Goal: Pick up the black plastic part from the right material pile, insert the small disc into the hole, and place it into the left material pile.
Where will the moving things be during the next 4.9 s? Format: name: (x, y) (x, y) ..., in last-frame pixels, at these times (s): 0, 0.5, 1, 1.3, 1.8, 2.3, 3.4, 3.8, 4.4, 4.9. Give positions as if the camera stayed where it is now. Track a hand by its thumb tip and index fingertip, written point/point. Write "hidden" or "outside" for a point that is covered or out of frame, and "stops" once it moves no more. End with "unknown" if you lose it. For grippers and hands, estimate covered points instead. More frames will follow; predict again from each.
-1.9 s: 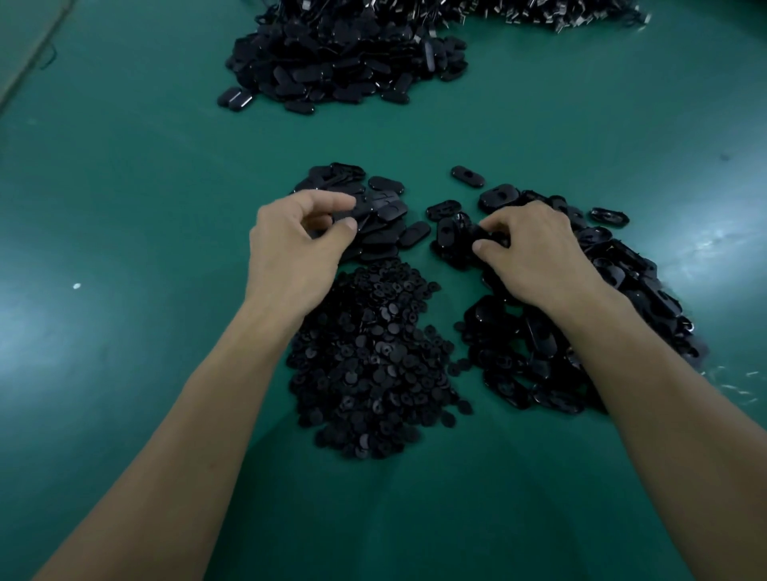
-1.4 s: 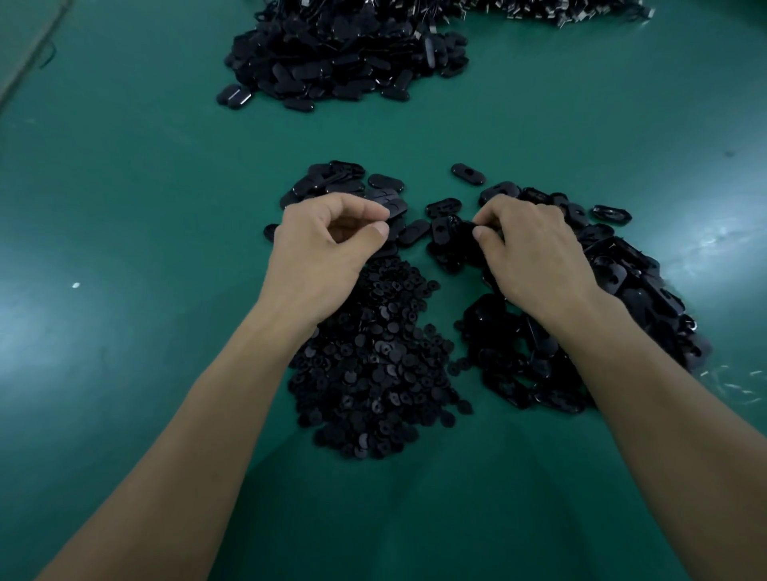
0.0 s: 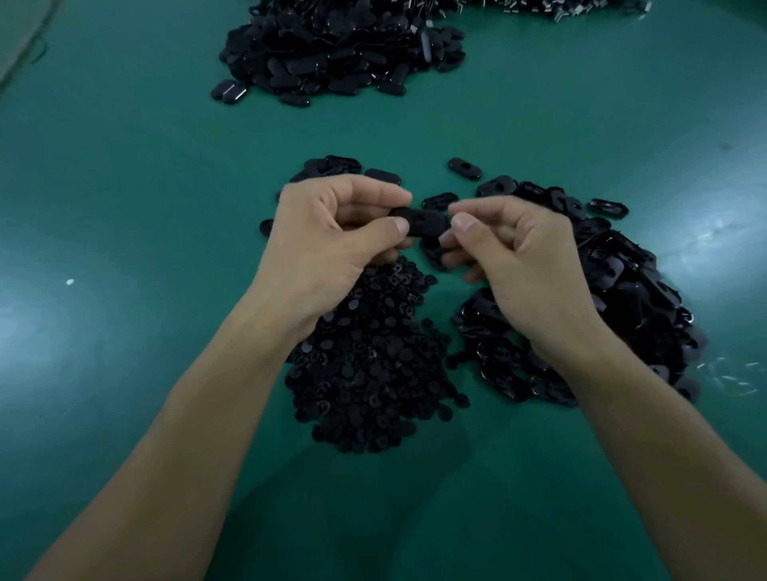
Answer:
small black disc: hidden (427, 281) (440, 234) (449, 197) (428, 222) hidden hidden hidden hidden hidden
left hand: (402, 229)/(408, 206) (393, 220)/(398, 203) (401, 229)/(402, 210) (405, 225)/(404, 205) (416, 227)/(420, 205) (422, 235)/(429, 215) (422, 233)/(442, 208) (422, 229)/(430, 214) (430, 236)/(423, 209) (427, 242)/(428, 215)
right hand: (456, 221)/(449, 212) (432, 278)/(425, 273) (443, 236)/(432, 230) (456, 195)/(447, 183) (427, 227)/(429, 214) (434, 229)/(441, 218) (445, 233)/(482, 235) (443, 229)/(454, 235) (436, 231)/(428, 223) (436, 239)/(437, 231)

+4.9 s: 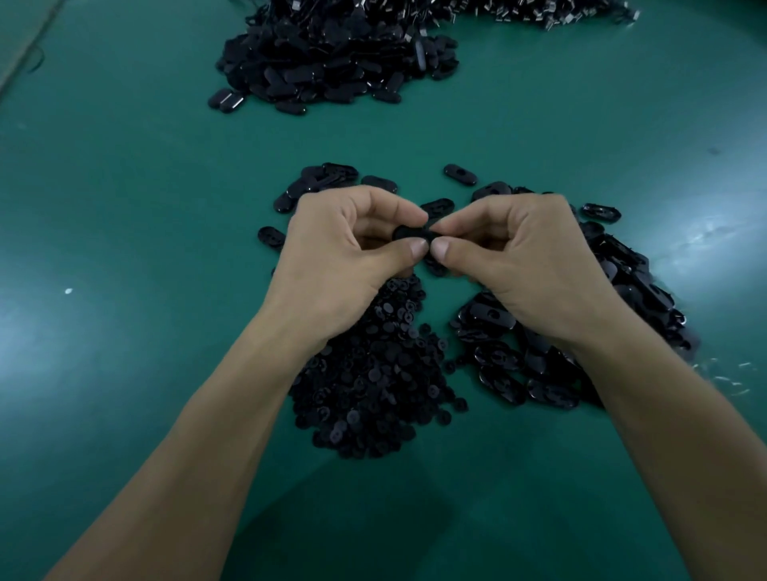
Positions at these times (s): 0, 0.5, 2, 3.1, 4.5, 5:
black oval plastic part: hidden hidden (451, 189) (422, 238) (393, 226) (394, 220)
left hand: (424, 248)/(425, 222) (415, 256)/(414, 227) (387, 223)/(396, 233) (416, 245)/(402, 225) (381, 209)/(373, 210) (375, 216)/(377, 210)
right hand: (432, 245)/(434, 238) (427, 253)/(424, 250) (481, 169)/(466, 185) (431, 239)/(430, 219) (406, 309)/(401, 299) (420, 282)/(423, 278)

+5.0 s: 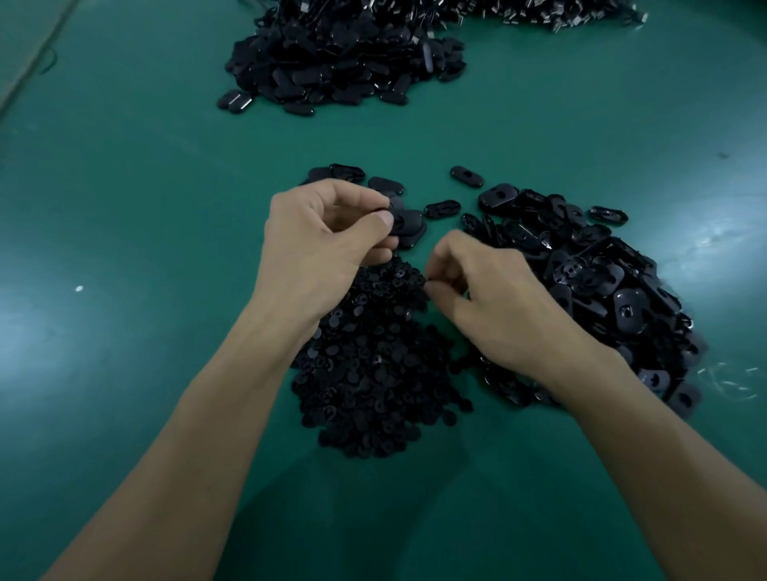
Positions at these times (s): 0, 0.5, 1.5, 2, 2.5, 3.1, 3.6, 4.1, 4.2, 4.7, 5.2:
black oval plastic part: (401, 222) (411, 220) (415, 216) (423, 219) (430, 222) (412, 231) (419, 231) (416, 235) (413, 237) (347, 212) (330, 210)
small black disc: (428, 279) (435, 217) (450, 216) (436, 212) hidden hidden hidden hidden hidden hidden hidden
left hand: (383, 218)/(385, 211) (392, 219)/(396, 208) (400, 218)/(403, 202) (408, 221)/(415, 205) (415, 227)/(427, 210) (418, 239)/(424, 221) (419, 245)/(421, 221) (423, 247)/(424, 225) (418, 249)/(419, 225) (330, 220)/(340, 196) (337, 228)/(321, 185)
right hand: (426, 283)/(429, 279) (437, 225)/(433, 216) (448, 227)/(454, 216) (435, 215)/(435, 202) (435, 221)/(466, 205) (432, 234)/(443, 232) (431, 242)/(429, 231) (427, 242)/(431, 238) (426, 244)/(428, 239) (475, 231)/(460, 209) (444, 255)/(447, 244)

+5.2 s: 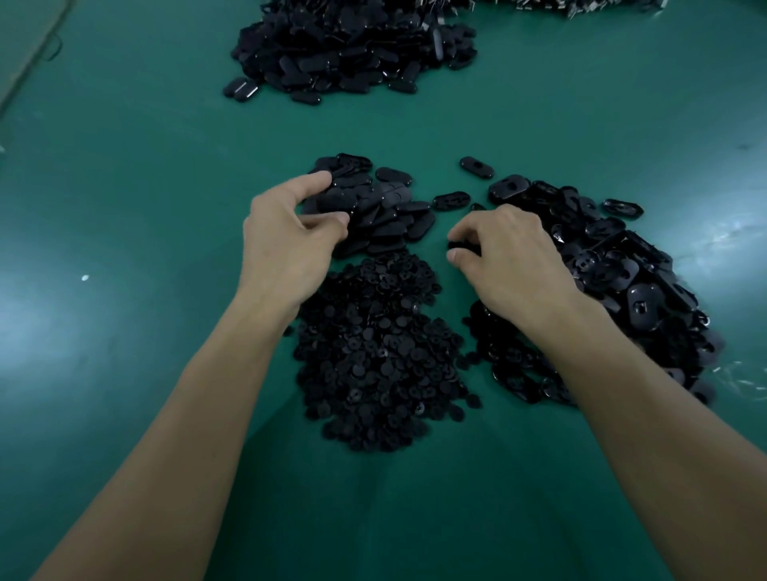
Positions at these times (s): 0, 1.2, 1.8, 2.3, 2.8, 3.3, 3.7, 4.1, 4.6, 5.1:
black oval plastic part: (464, 249) (441, 218) (386, 192) (390, 212) (398, 214) (416, 215) (429, 210) (438, 213) stops
small black disc: hidden hidden hidden (419, 281) (444, 257) (452, 211) (446, 208) hidden hidden hidden
left hand: (344, 219)/(327, 176) (423, 213)/(427, 208) (380, 178)/(382, 179) (380, 192)/(380, 186) (381, 199)/(384, 185) (395, 202)/(397, 192) (407, 203)/(414, 189) (419, 208)/(427, 192) (423, 212)/(432, 197) (427, 221)/(437, 197)
right hand: (452, 247)/(456, 237) (452, 213)/(454, 210) (440, 248)/(428, 231) (419, 284)/(417, 276) (432, 260)/(432, 241) (447, 218)/(452, 202) (441, 215)/(446, 196) (444, 202)/(433, 185) (443, 212)/(478, 202) (445, 220)/(479, 210)

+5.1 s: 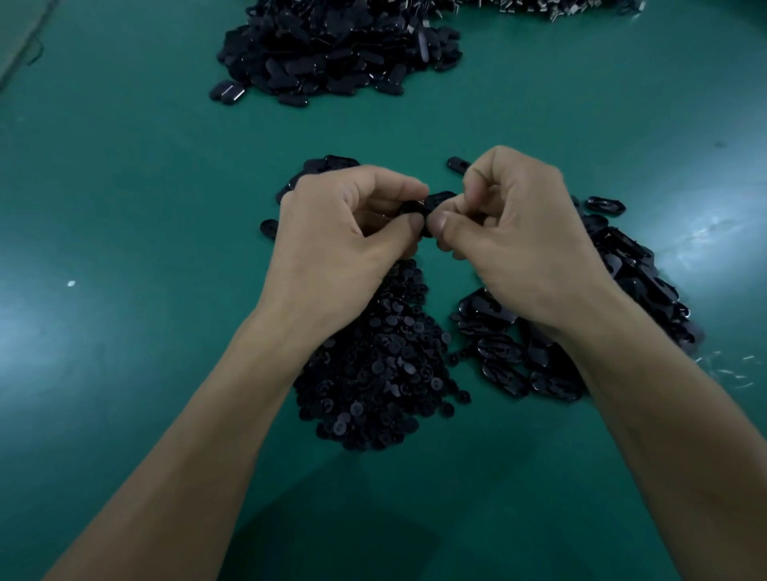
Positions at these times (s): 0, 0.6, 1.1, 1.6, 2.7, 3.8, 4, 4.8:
left hand: (415, 220)/(424, 196) (412, 228)/(427, 193) (420, 224)/(426, 195) (399, 211)/(405, 187) (427, 218)/(429, 195) (421, 220)/(431, 193) (417, 215)/(426, 187) (426, 226)/(436, 203)
right hand: (432, 219)/(465, 209) (427, 220)/(456, 229) (428, 211)/(455, 211) (484, 196)/(446, 171) (441, 197)/(440, 191) (440, 211)/(453, 209) (436, 211)/(452, 212) (438, 221)/(447, 210)

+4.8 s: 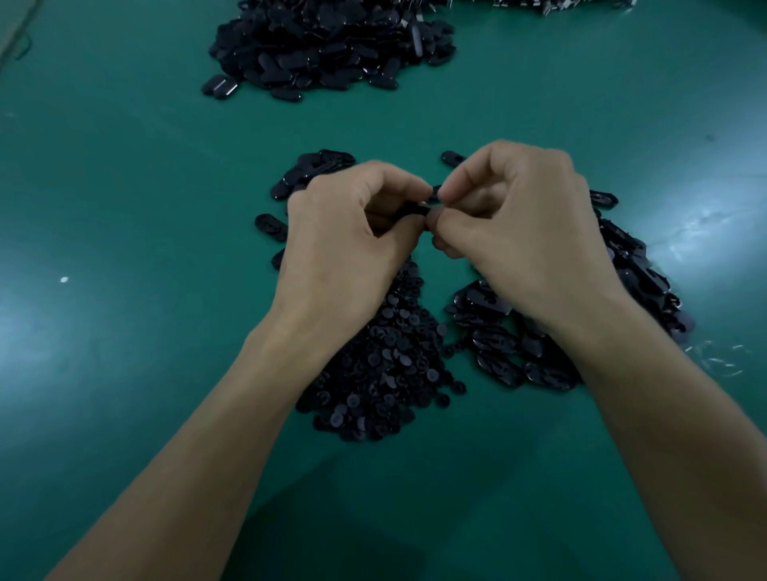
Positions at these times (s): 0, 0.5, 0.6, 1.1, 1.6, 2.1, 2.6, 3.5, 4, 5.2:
black oval plastic part: (413, 212) (421, 200) (423, 196) (418, 195) (425, 193) (424, 197) (420, 199) (411, 219) (419, 228) (383, 221)
small black disc: hidden (446, 196) (452, 196) (461, 196) (462, 195) (440, 191) hidden hidden hidden hidden
left hand: (420, 218)/(430, 194) (417, 217)/(421, 188) (417, 212)/(418, 180) (409, 210)/(409, 181) (415, 207)/(417, 178) (421, 211)/(425, 181) (417, 208)/(425, 181) (422, 229)/(433, 203) (428, 241)/(413, 195) (378, 225)/(372, 192)
right hand: (432, 213)/(441, 201) (445, 207)/(439, 184) (451, 206)/(441, 184) (460, 206)/(447, 191) (464, 212)/(461, 188) (439, 195)/(442, 187) (435, 197)/(432, 190) (431, 220)/(429, 213) (435, 228)/(437, 225) (428, 225)/(410, 211)

